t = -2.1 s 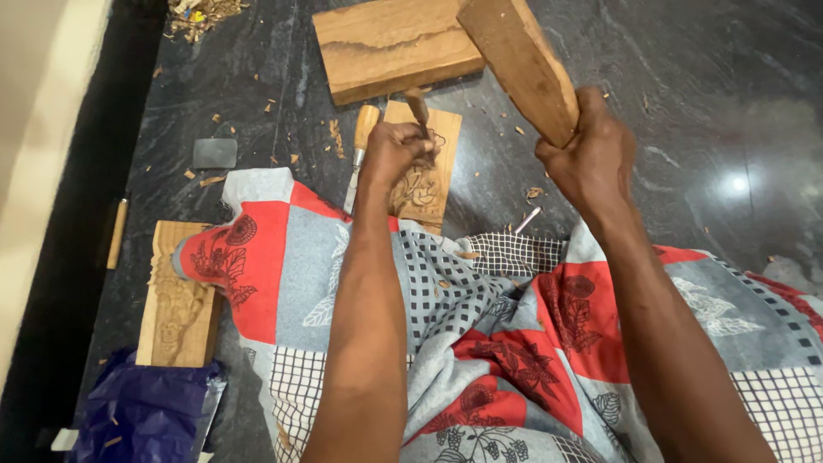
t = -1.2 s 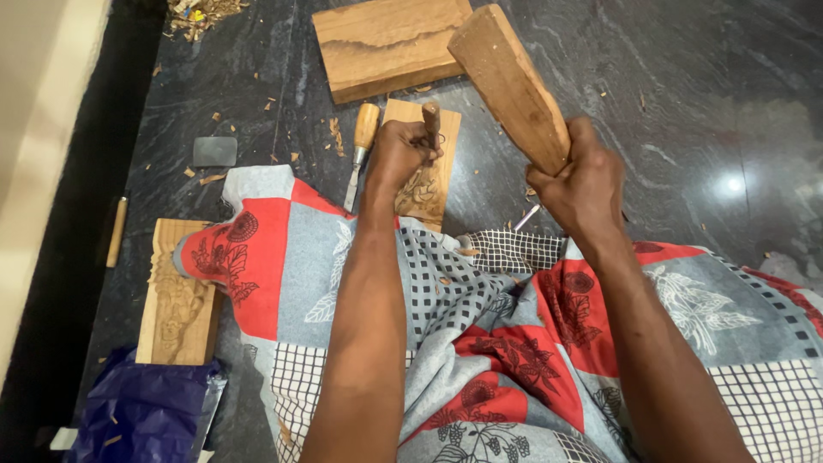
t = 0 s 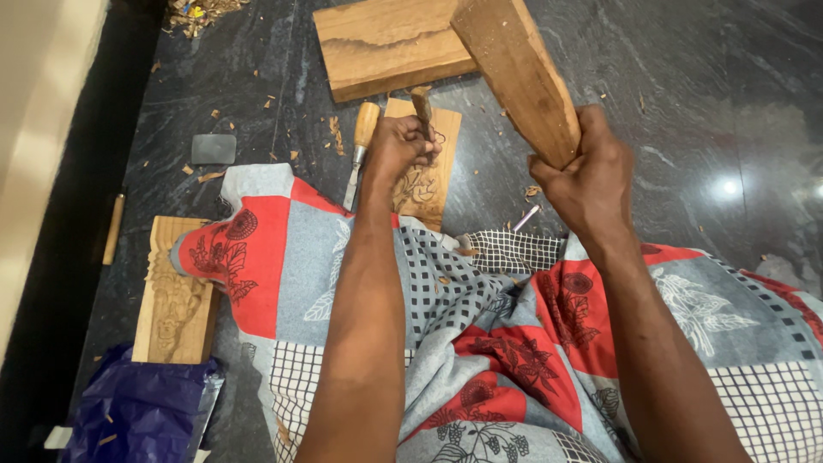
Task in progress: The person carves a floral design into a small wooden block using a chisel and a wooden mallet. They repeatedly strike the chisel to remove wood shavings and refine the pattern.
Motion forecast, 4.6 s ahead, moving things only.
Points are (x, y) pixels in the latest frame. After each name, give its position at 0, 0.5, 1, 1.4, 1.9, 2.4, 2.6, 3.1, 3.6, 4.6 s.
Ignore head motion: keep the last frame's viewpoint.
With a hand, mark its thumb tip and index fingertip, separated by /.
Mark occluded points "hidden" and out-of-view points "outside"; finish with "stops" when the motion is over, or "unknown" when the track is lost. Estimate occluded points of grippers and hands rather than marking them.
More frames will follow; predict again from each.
wooden mallet: (522, 80) (492, 63) (469, 83) (514, 63) (541, 57) (540, 47) (476, 86) (531, 44) (544, 47) (470, 84)
thin chisel with dark brown handle: (426, 122) (431, 121) (433, 123) (402, 107) (419, 118) (438, 126) (432, 130) (426, 123) (407, 125) (436, 128)
left hand: (431, 144)/(435, 135) (432, 147)/(434, 144) (428, 144)/(437, 144) (415, 127)/(418, 117) (430, 142)/(432, 134) (436, 143)/(444, 140) (428, 145)/(436, 140) (437, 147)/(435, 143) (424, 142)/(425, 137) (436, 142)/(436, 139)
right hand: (538, 155)/(563, 128) (521, 139)/(541, 101) (515, 129)/(527, 96) (536, 136)/(558, 102) (553, 133)/(583, 100) (536, 109)/(566, 77) (531, 124)/(541, 97) (548, 104)/(577, 63) (556, 113)/(585, 74) (533, 103)/(536, 82)

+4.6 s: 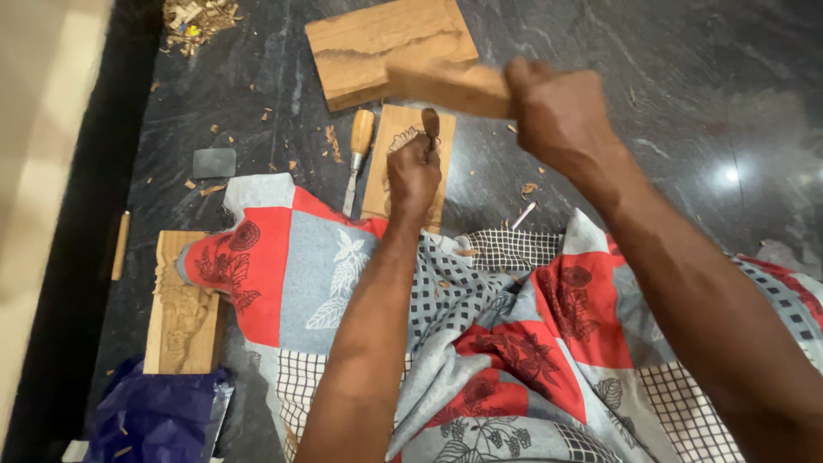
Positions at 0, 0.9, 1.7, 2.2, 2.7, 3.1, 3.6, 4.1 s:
wooden mallet: (460, 87) (522, 177) (519, 176) (520, 177) (568, 64) (461, 64) (588, 74) (591, 76)
thin chisel with dark brown handle: (431, 132) (397, 132) (410, 135) (408, 141) (416, 135) (412, 142) (403, 136) (407, 137)
left hand: (432, 146)/(432, 143) (402, 124)/(390, 113) (416, 124)/(408, 119) (413, 132)/(406, 128) (433, 136)/(429, 133) (431, 139)/(425, 133) (422, 136)/(415, 139) (422, 134)/(417, 135)
right hand: (524, 103)/(525, 82) (517, 230)/(525, 219) (515, 229)/(523, 220) (515, 230)/(525, 219) (544, 130)/(591, 104) (507, 135)/(525, 101) (555, 144)/(599, 114) (554, 143)/(600, 113)

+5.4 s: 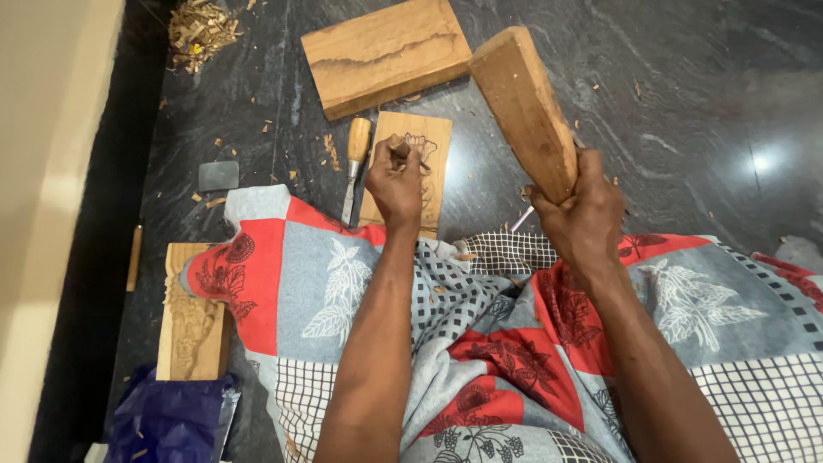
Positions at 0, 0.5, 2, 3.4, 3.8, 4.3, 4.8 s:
wooden mallet: (527, 116) (530, 108) (443, 126) (447, 136) (533, 190) (523, 191) (517, 194)
thin chisel with dark brown handle: (404, 153) (404, 151) (420, 164) (415, 157) (389, 138) (379, 109) (374, 124)
left hand: (419, 149)/(407, 144) (419, 148)/(409, 147) (435, 154)/(428, 156) (423, 159)/(423, 145) (392, 130)/(386, 128) (378, 65)/(379, 64) (376, 86)/(374, 79)
right hand: (530, 188)/(567, 166) (531, 184)/(567, 160) (505, 165)/(505, 144) (515, 169)/(517, 149) (514, 236)/(524, 234) (505, 234)/(513, 236) (502, 233)/(509, 235)

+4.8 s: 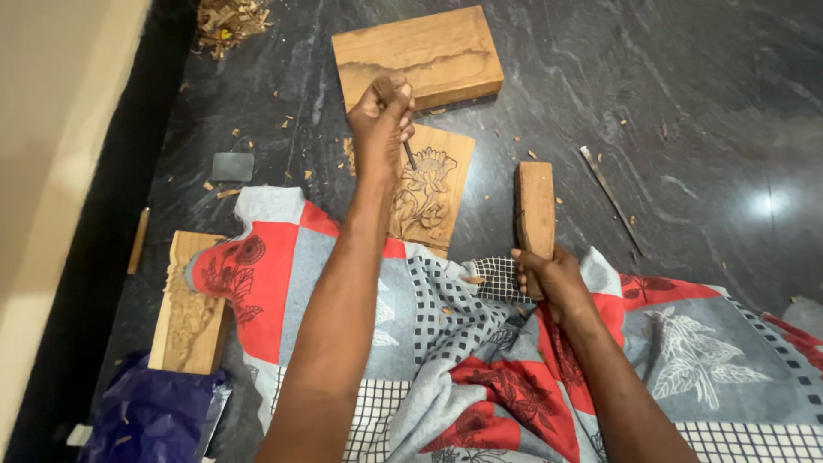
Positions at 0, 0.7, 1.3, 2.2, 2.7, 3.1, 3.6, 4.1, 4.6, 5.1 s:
thin chisel with dark brown handle: (400, 130) (403, 137) (411, 136) (390, 126) (379, 111) (383, 123) (385, 126) (377, 124) (376, 130) (364, 135)
left hand: (407, 92)/(405, 85) (419, 124)/(414, 127) (417, 136)/(418, 130) (383, 110)/(382, 107) (368, 83)/(368, 81) (374, 103)/(368, 101) (378, 113)/(373, 104) (371, 108)/(365, 103) (363, 103)/(363, 102) (346, 108)/(348, 109)

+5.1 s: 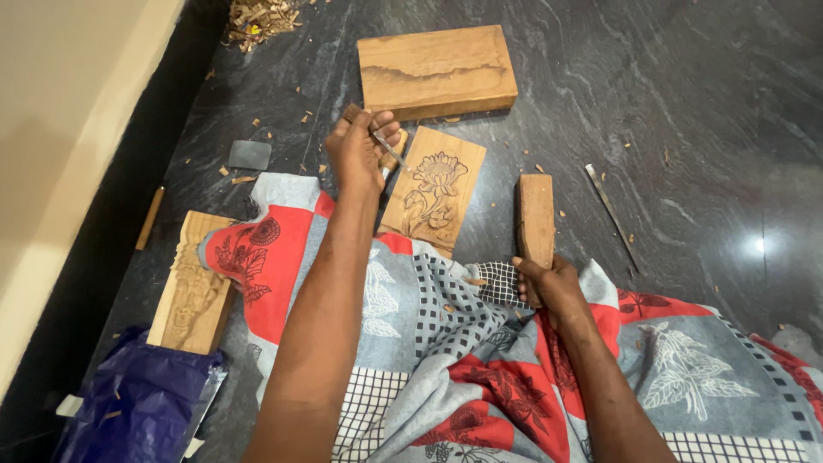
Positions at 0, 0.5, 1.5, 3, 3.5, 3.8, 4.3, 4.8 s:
thin chisel with dark brown handle: (379, 138) (384, 149) (396, 153) (485, 200) hidden hidden hidden (506, 180)
left hand: (366, 110)/(367, 111) (371, 115)/(367, 114) (400, 107)/(399, 106) (525, 219)/(530, 173) (508, 204)/(506, 166) (500, 192)/(490, 155) (493, 186)/(488, 152) (497, 181)/(486, 167)

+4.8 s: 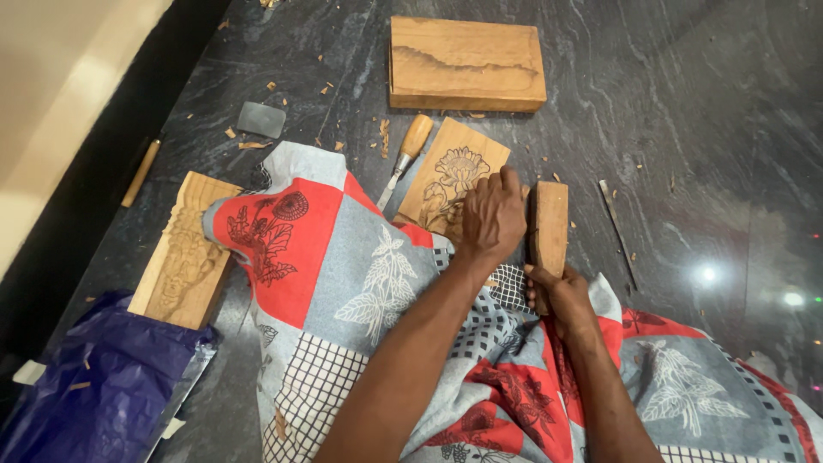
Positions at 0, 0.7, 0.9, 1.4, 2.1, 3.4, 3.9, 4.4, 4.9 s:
wooden mallet: (549, 234) (638, 206) (550, 204) (543, 218) (597, 218) (576, 188) (604, 199) (602, 198) (647, 150)
thin chisel with dark brown handle: (525, 192) (518, 191) (516, 192) (520, 191) (526, 190) (518, 176) (523, 171) (520, 165) (520, 163)
left hand: (515, 191)/(506, 176) (519, 195)/(508, 185) (517, 190)/(508, 183) (506, 198)/(502, 188) (509, 181)/(509, 186) (502, 179)/(502, 169) (505, 174)/(508, 162) (500, 170)/(505, 165) (511, 164)/(505, 165)
right hand: (527, 269)/(532, 270) (578, 255)/(604, 251) (541, 247)/(570, 235) (536, 259)/(563, 256) (561, 258)/(581, 251) (552, 243)/(577, 228) (560, 247)/(587, 241) (560, 246)/(586, 236) (576, 204)/(599, 192)

